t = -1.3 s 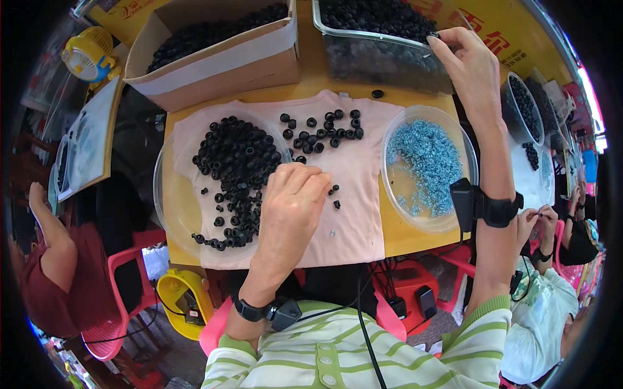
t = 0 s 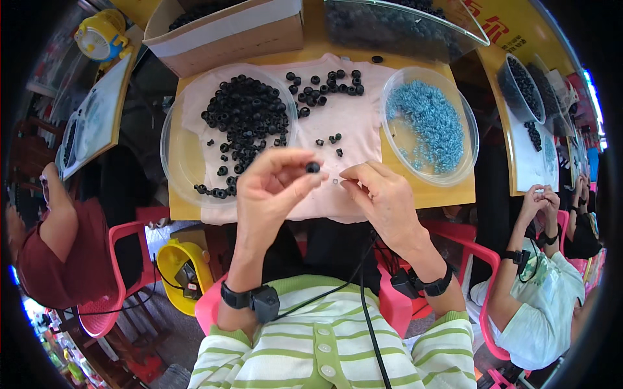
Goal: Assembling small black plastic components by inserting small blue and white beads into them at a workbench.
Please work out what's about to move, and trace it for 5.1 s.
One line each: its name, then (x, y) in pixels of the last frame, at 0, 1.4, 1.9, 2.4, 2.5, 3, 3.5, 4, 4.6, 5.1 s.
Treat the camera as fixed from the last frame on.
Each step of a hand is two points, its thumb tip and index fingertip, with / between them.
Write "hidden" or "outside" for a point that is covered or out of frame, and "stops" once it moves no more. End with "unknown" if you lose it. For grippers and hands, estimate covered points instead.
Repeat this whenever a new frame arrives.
round black plastic shell: (312, 167) (341, 192) (333, 191) (334, 195) (333, 191) (339, 204) (345, 201) (362, 189) hidden hidden
tiny pale blue insert: (336, 181) hidden (334, 192) (334, 195) (333, 191) hidden hidden hidden hidden hidden
small black plastic plug: (340, 153) (340, 153) (340, 153) (344, 156) (345, 156) (348, 202) (350, 197) hidden hidden hidden
round black plastic shell: (304, 112) (304, 112) (304, 112) (304, 112) (304, 112) (304, 112) (304, 112) (304, 112) (304, 112) (317, 126)
left hand: (316, 177)/(309, 158) (336, 195)/(349, 179) (329, 193)/(338, 180) (329, 199)/(337, 184) (328, 197)/(336, 182) (331, 213)/(335, 193) (333, 205)/(343, 191) (356, 195)/(358, 187) (309, 127)/(305, 113) (310, 131)/(306, 123)
right hand: (349, 184)/(350, 178) (356, 206)/(352, 185) (360, 170)/(362, 155) (344, 163)/(348, 157) (346, 164)/(348, 158) (354, 206)/(354, 196) (356, 213)/(358, 194) (367, 198)/(371, 188) (429, 15)/(439, 11) (407, 158)/(408, 151)

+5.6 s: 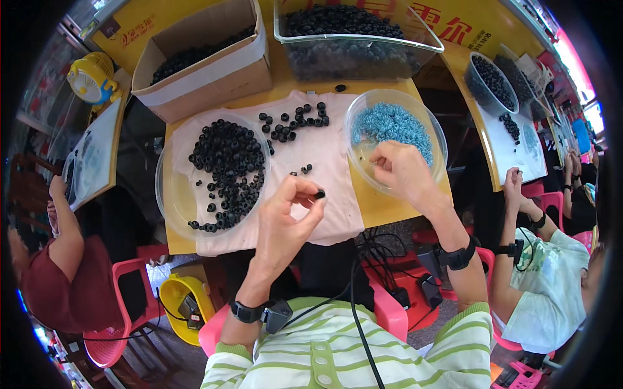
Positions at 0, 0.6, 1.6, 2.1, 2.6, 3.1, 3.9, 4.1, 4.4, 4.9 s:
round black plastic shell: (319, 194) hidden hidden hidden hidden hidden (304, 210) (306, 213) (313, 219) (308, 220)
tiny pale blue insert: hidden (317, 201) (318, 207) (319, 210) (322, 203) (316, 209) (327, 206) (326, 212) (323, 219) hidden
left hand: (321, 203)/(315, 194) (304, 209)/(306, 196) (315, 220)/(321, 205) (312, 216)/(311, 204) (312, 209)/(311, 203) (311, 215)/(310, 204) (306, 217)/(308, 194) (305, 220)/(303, 196) (313, 229)/(311, 210) (306, 225)/(307, 209)
right hand: (379, 166)/(378, 161) (334, 209)/(328, 197) (328, 210)/(325, 208) (325, 208)/(322, 213) (331, 209)/(332, 199) (325, 212)/(324, 205) (337, 211)/(334, 204) (337, 215)/(336, 206) (332, 223)/(333, 216) (326, 231)/(314, 215)

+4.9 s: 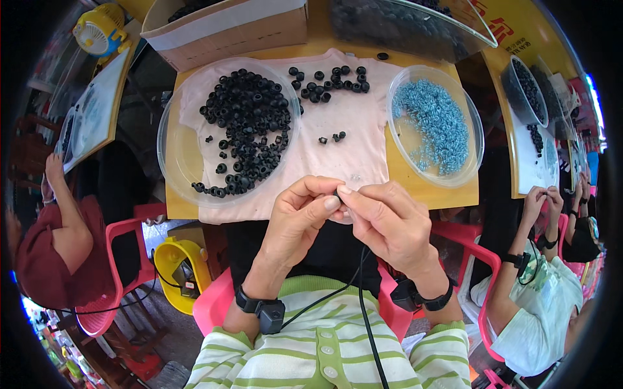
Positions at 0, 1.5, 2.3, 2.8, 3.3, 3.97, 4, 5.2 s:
round black plastic shell: (338, 197) (351, 189) (354, 188) (355, 200) hidden hidden hidden hidden
small black plastic plug: (322, 140) (364, 192) (360, 183) hidden hidden hidden hidden hidden
small cluster of black plastic shells: (328, 84) (328, 84) (328, 84) (328, 84) (328, 84) (311, 94) (310, 94) (325, 106)
left hand: (332, 202)/(336, 183) (342, 198)/(345, 181) (343, 193)/(348, 183) (344, 205)/(342, 196) (319, 138)/(319, 126) (281, 169)/(278, 122) (281, 172)/(279, 127) (284, 161)/(289, 134)
right hand: (355, 212)/(347, 193) (373, 196)/(369, 186) (363, 201)/(368, 179) (361, 207)/(361, 191) (447, 36)/(455, 31) (315, 111)/(314, 85) (310, 114)/(309, 85) (325, 107)/(325, 96)

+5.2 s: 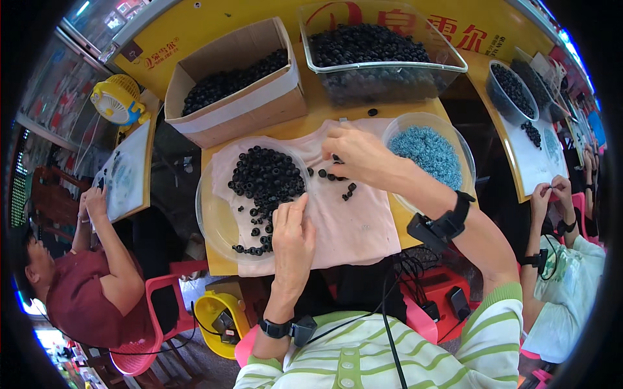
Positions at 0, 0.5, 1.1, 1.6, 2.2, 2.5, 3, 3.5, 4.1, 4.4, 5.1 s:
tiny pale blue insert: (365, 227) (365, 227) (365, 227) (365, 227) (365, 227) (365, 227) (365, 227) (365, 233) (365, 241) (355, 247) (353, 242)
round black plastic shell: hidden hidden hidden hidden hidden hidden hidden (342, 204) (346, 240) (351, 244) (353, 242)
left hand: (306, 220)/(307, 197) (309, 221)/(310, 196) (314, 218)/(313, 194) (317, 219)/(313, 194) (316, 217)/(312, 193) (325, 211)/(328, 195) (338, 198)/(343, 184) (342, 211)/(342, 197) (336, 244)/(341, 234) (342, 250)/(342, 240) (345, 248)/(349, 233)
right hand: (333, 169)/(332, 159) (333, 176)/(334, 167) (355, 152)/(349, 143) (348, 152)/(338, 145) (358, 158)/(350, 153) (373, 180)/(369, 172) (382, 236)/(382, 231) (371, 233)/(372, 227) (372, 243)/(373, 236) (361, 252)/(361, 245) (364, 208)/(359, 200)

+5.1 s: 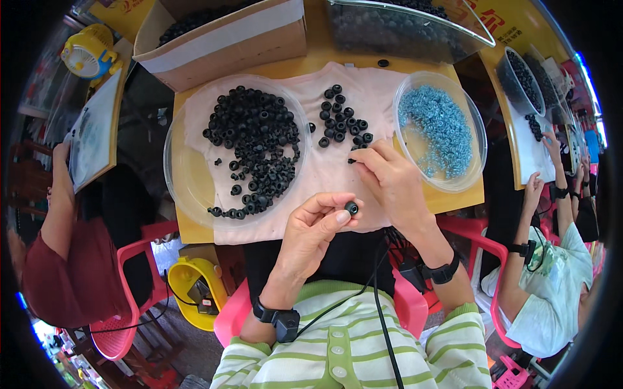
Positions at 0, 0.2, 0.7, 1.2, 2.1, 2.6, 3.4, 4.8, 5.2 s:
round black plastic shell: (351, 208) (348, 206) (352, 201) (359, 207) (373, 218) (377, 174) hidden hidden hidden
small black plastic plug: (351, 160) (351, 164) (362, 198) (379, 208) hidden hidden hidden hidden hidden
handful of black plastic shells: hidden hidden hidden hidden (247, 112) (247, 112) (243, 113) (250, 127) (253, 125)
left hand: (342, 214)/(346, 196) (341, 213)/(344, 197) (346, 212)/(346, 193) (351, 217)/(355, 197) (363, 224)/(365, 215) (365, 189)/(369, 172) (241, 130)/(221, 98) (250, 163)/(234, 108) (262, 154)/(247, 109)
right hand: (364, 169)/(360, 158) (361, 172)/(360, 163) (371, 198)/(368, 185) (384, 210)/(380, 198) (380, 227)/(383, 211) (390, 176)/(392, 160) (289, 126)/(277, 107) (288, 139)/(267, 105) (276, 139)/(262, 109)

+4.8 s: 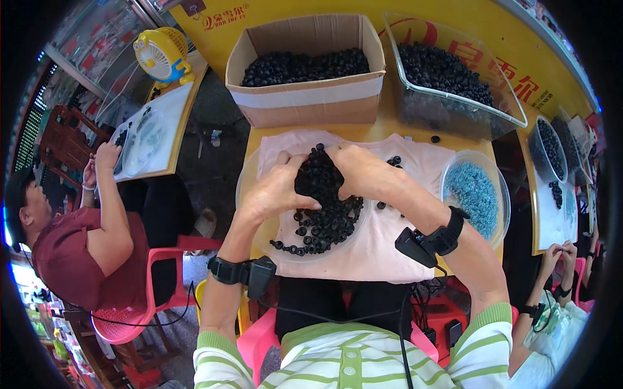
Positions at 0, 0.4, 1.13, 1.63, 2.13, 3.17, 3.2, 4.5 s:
handful of black plastic shells: (317, 176) (322, 175) (338, 173) (403, 206) (401, 218) (403, 222) stops
left hand: (311, 207)/(304, 155) (325, 203)/(317, 159) (345, 194)/(337, 165) (394, 223)/(396, 194) (388, 229)/(397, 198) (387, 234)/(396, 207) (388, 234)/(396, 207) (389, 248)/(396, 218)
right hand: (348, 193)/(335, 160) (339, 192)/(329, 162) (347, 186)/(341, 162) (400, 220)/(398, 194) (400, 231)/(407, 204) (407, 238)/(416, 207) (408, 238)/(416, 207) (410, 250)/(412, 238)

